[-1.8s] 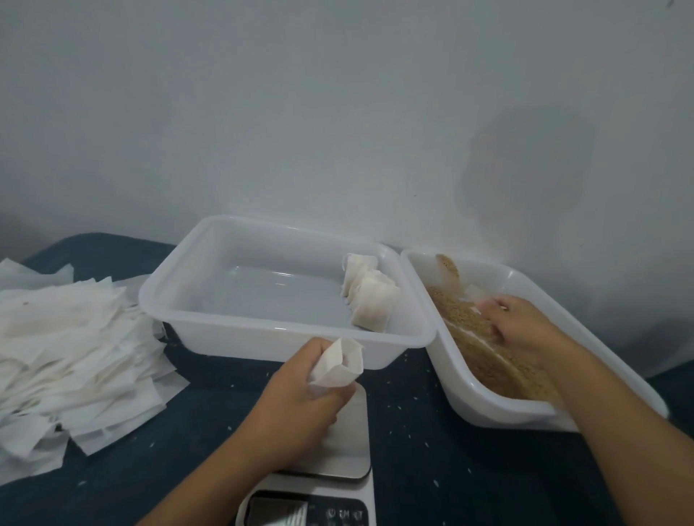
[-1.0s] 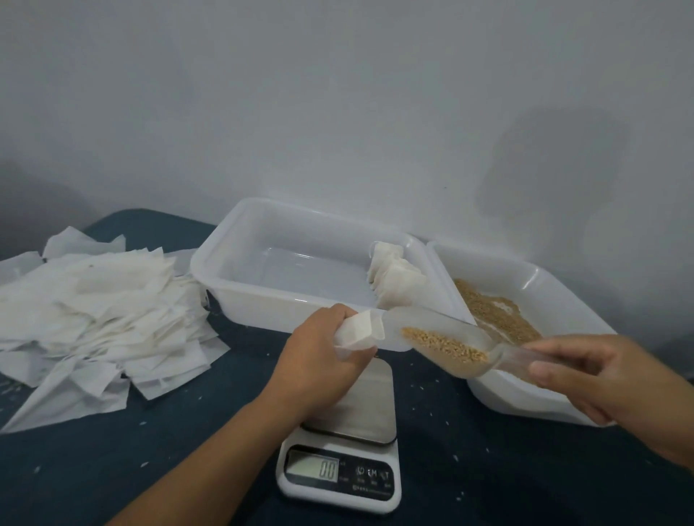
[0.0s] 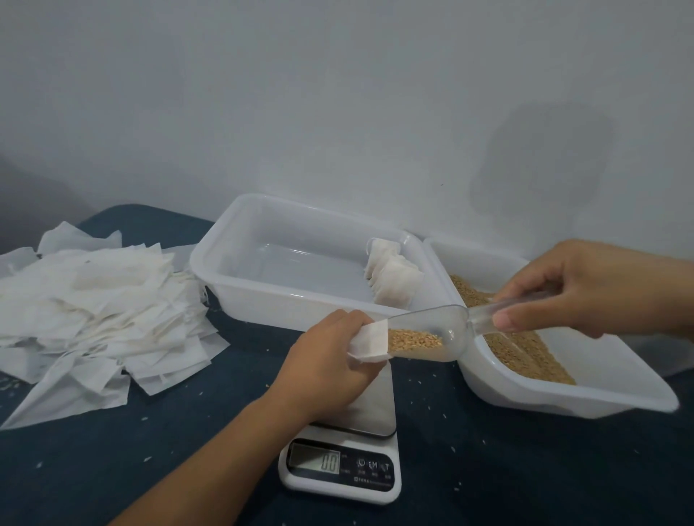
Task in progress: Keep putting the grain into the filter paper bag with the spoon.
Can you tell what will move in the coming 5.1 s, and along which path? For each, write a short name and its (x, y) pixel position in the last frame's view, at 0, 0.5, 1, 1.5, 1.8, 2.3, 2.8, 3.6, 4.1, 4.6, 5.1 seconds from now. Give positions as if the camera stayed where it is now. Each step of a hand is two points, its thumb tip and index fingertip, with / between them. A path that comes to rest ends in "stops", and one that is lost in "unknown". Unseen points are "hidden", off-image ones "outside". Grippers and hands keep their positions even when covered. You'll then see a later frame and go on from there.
clear plastic scoop: (447, 329) (444, 308) (532, 300) (547, 363) (501, 339) (519, 310) (488, 327) (447, 340) (461, 343) (460, 276) (370, 243)
white filter paper bag: (369, 343) (372, 339) (360, 325) (346, 331) (351, 331) (357, 329) (361, 331) (366, 343) (361, 334) (358, 331) (357, 345)
left hand: (388, 357)/(379, 334) (390, 352)/(378, 337) (381, 328)/(377, 328) (370, 306)/(375, 307) (366, 310)/(385, 310) (389, 345)/(384, 330) (372, 343)/(371, 340) (380, 351)/(376, 340) (378, 344)/(373, 340) (374, 315)/(386, 322) (380, 318)/(398, 328)
right hand: (489, 310)/(482, 315) (496, 274)/(478, 276) (612, 292)/(606, 297) (581, 355)/(593, 359) (521, 341)/(533, 353) (551, 323)/(555, 328) (577, 338)/(534, 333) (512, 328)/(492, 319) (539, 350)/(508, 347) (486, 362)/(476, 350) (376, 322)/(394, 326)

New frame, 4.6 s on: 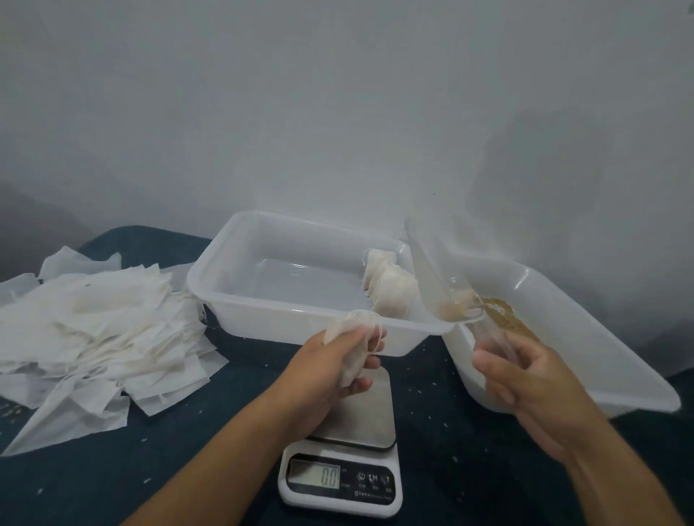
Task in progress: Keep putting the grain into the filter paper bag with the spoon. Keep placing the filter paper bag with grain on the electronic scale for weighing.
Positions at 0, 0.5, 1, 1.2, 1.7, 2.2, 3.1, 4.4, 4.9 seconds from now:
clear plastic scoop: (448, 285) (359, 256) (401, 259) (390, 263) (408, 255) (464, 250) (493, 355) stops
white filter paper bag: (354, 343) (352, 357) (376, 355) (373, 354) (375, 342) (394, 316) (471, 294) (480, 294) (486, 297)
left hand: (368, 326)/(381, 333) (374, 329)/(392, 338) (369, 340)/(378, 362) (367, 338)/(379, 351) (383, 368)/(387, 348) (395, 329)/(395, 314) (473, 303)/(460, 287) (473, 304)/(472, 287) (483, 306)/(481, 287)
right hand: (477, 369)/(469, 357) (371, 333)/(388, 336) (399, 330)/(415, 339) (389, 337)/(412, 349) (398, 330)/(419, 343) (459, 307)/(463, 319) (518, 302)/(515, 307) (500, 300)/(502, 301) (503, 302)/(505, 305)

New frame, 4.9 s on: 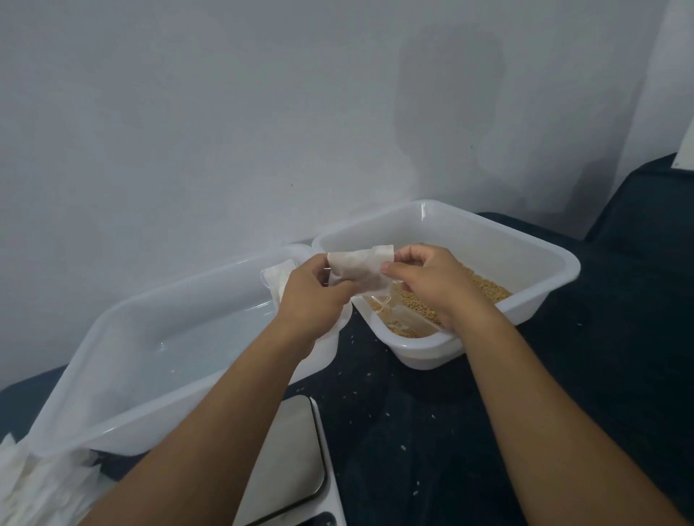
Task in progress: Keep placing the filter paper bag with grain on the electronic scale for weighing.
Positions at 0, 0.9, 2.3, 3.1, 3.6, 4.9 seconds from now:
white filter paper bag: (361, 269) (365, 265) (364, 268) (353, 266) (312, 319) (263, 439)
left hand: (359, 281)/(352, 262) (363, 275)/(355, 256) (360, 277)/(350, 260) (358, 285)/(347, 268) (284, 301)/(298, 304) (157, 433)/(157, 428)
right hand: (380, 264)/(384, 266) (387, 263)/(393, 271) (376, 278)/(379, 249) (378, 247)/(373, 232) (296, 279)/(280, 255) (292, 341)/(286, 360)

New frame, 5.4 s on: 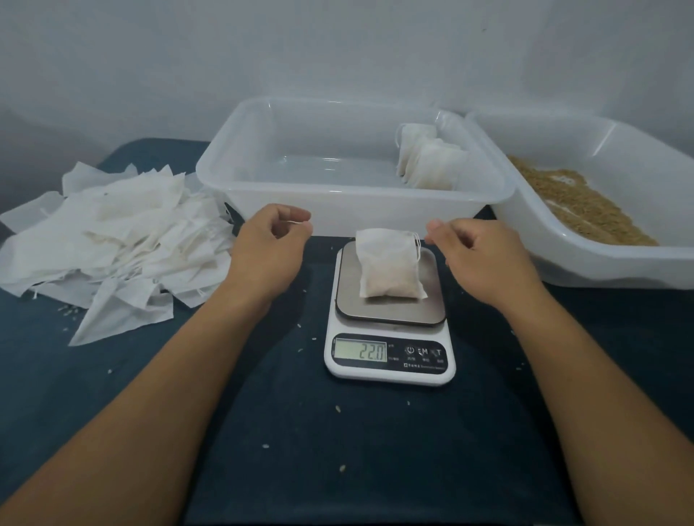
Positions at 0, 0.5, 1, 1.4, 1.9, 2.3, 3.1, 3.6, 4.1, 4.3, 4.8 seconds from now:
clear plastic scoop: (569, 222) (569, 222) (569, 222) (569, 222) (569, 222) (564, 208) (571, 89) (514, 129) (483, 134) (468, 121) (498, 90)
white filter paper bag: (389, 265) (388, 265) (384, 254) (403, 235) (425, 190) (432, 210) (388, 212) (371, 210) (386, 213) (388, 215) (380, 206)
left hand: (304, 218)/(308, 215) (327, 223)/(328, 218) (398, 265)/(380, 208) (415, 260)/(409, 241) (439, 205)/(418, 198) (446, 226)/(439, 213) (403, 226)/(390, 209) (382, 221)/(368, 209) (386, 229)/(375, 217) (389, 230)/(379, 218) (384, 217)/(372, 219)
right hand: (433, 218)/(435, 251) (403, 239)/(408, 247) (429, 204)/(426, 214) (453, 191)/(444, 203) (600, 150)/(609, 147) (561, 238)/(575, 247) (589, 144)/(610, 177) (645, 132)/(595, 148) (595, 93)/(576, 119) (580, 36)/(557, 95) (634, 57)/(636, 80)

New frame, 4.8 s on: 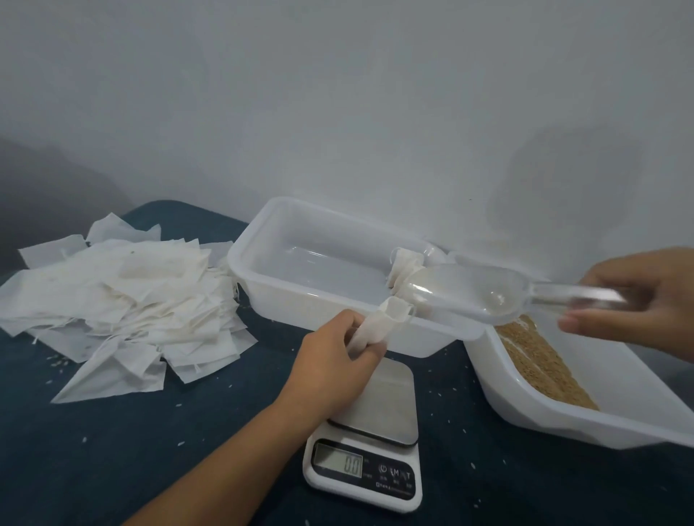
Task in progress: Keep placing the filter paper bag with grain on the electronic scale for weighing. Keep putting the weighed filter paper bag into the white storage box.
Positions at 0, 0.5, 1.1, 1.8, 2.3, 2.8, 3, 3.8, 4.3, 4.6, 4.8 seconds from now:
clear plastic scoop: (488, 294) (411, 261) (388, 291) (442, 272) (438, 274) (463, 268) (491, 266) (530, 262) (498, 269) hidden hidden
white filter paper bag: (378, 326) (386, 340) (378, 380) (373, 378) (373, 378) (394, 372) (438, 332) (437, 303) (430, 301) stops
left hand: (382, 338)/(371, 337) (399, 345)/(398, 335) (373, 355)/(370, 362) (324, 304)/(313, 325) (348, 335)/(339, 351) (387, 337)/(375, 347) (431, 303)/(421, 313) (428, 286)/(421, 289) (428, 245)/(425, 229) unknown
right hand: (569, 305)/(571, 303) (404, 338)/(419, 340) (397, 365)/(416, 372) (436, 335)/(445, 348) (432, 337)/(442, 352) (454, 333)/(461, 347) (475, 330)/(482, 344) (508, 327)/(515, 349) (491, 331)/(499, 337) unknown

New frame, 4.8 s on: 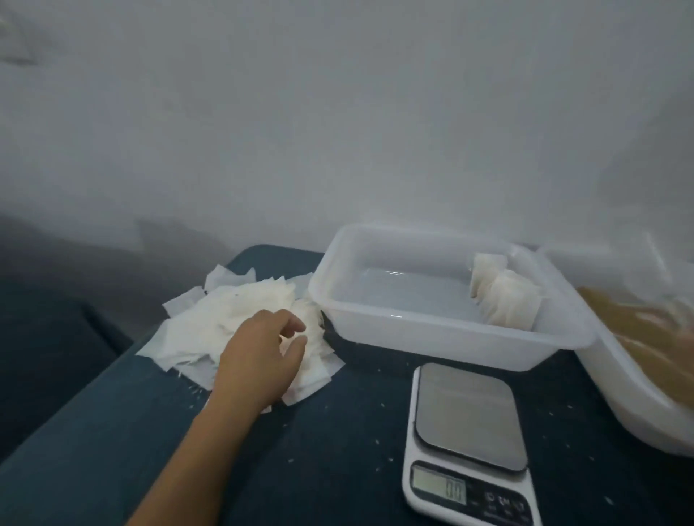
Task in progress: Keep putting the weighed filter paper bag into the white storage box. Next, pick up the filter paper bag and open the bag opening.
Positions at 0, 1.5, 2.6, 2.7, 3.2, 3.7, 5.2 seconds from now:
white filter paper bag: hidden hidden (496, 387) (497, 386) (463, 359) (470, 349) (489, 370)

